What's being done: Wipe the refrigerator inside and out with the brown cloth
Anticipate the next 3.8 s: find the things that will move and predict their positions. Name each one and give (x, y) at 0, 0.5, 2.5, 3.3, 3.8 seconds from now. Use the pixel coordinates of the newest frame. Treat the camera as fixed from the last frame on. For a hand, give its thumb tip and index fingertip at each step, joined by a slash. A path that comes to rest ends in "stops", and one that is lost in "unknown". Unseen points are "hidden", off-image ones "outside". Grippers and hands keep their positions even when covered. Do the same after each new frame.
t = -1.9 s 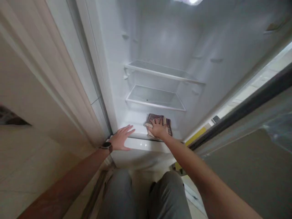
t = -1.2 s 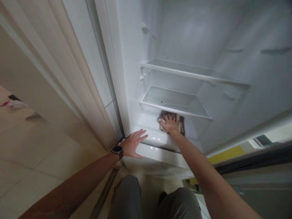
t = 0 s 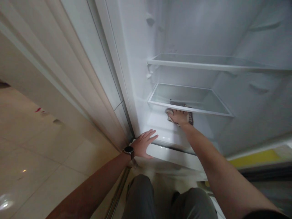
brown patterned cloth: (180, 114) (179, 125) hidden (166, 123) (159, 126)
right hand: (169, 112)/(173, 108) (165, 126)/(169, 118) unknown

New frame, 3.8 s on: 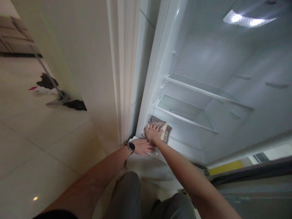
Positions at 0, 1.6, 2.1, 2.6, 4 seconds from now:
brown patterned cloth: (158, 130) hidden (188, 125) (188, 131) (161, 124)

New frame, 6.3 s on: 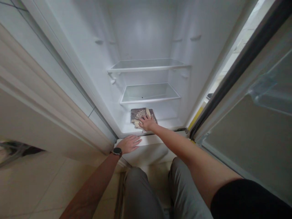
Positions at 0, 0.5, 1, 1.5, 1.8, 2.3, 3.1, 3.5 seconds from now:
brown patterned cloth: (143, 118) (166, 114) (164, 108) (158, 98) (135, 102) (159, 97) (158, 99) (158, 103)
right hand: (138, 124)/(138, 119) (161, 119)/(162, 113) (158, 110)/(159, 106) (152, 97)/(154, 97) (131, 108)/(129, 105) (154, 100)/(155, 98) (155, 102)/(156, 98) (153, 106)/(155, 104)

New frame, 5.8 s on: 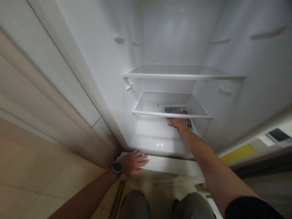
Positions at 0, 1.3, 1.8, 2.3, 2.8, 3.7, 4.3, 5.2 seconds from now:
brown patterned cloth: (178, 118) (176, 137) stops
right hand: (171, 117)/(172, 113) (166, 138)/(169, 129) stops

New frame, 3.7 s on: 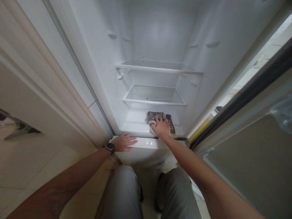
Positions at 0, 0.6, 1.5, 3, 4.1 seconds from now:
brown patterned cloth: (161, 123) (161, 123) (161, 123) (145, 123) (142, 105)
right hand: (153, 124)/(155, 117) (153, 124)/(155, 117) (153, 124)/(155, 117) (135, 123)/(138, 117) (133, 103)/(139, 103)

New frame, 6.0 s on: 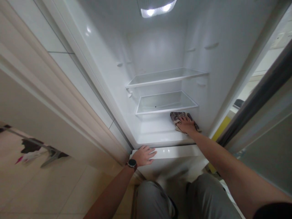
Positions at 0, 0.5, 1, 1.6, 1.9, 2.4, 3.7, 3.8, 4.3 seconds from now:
brown patterned cloth: (184, 122) (180, 115) (167, 119) (151, 125) (153, 131) (153, 134) (152, 128) (153, 128) (152, 134)
left hand: (153, 160)/(156, 153) (154, 162)/(156, 154) (154, 163)/(156, 154) (154, 161)/(156, 153) (153, 159)/(156, 153) (153, 158)/(156, 152) (163, 127)/(156, 121) (163, 128)/(157, 122) (161, 135)/(157, 127)
right hand: (177, 122)/(179, 118) (173, 115)/(175, 112) unknown

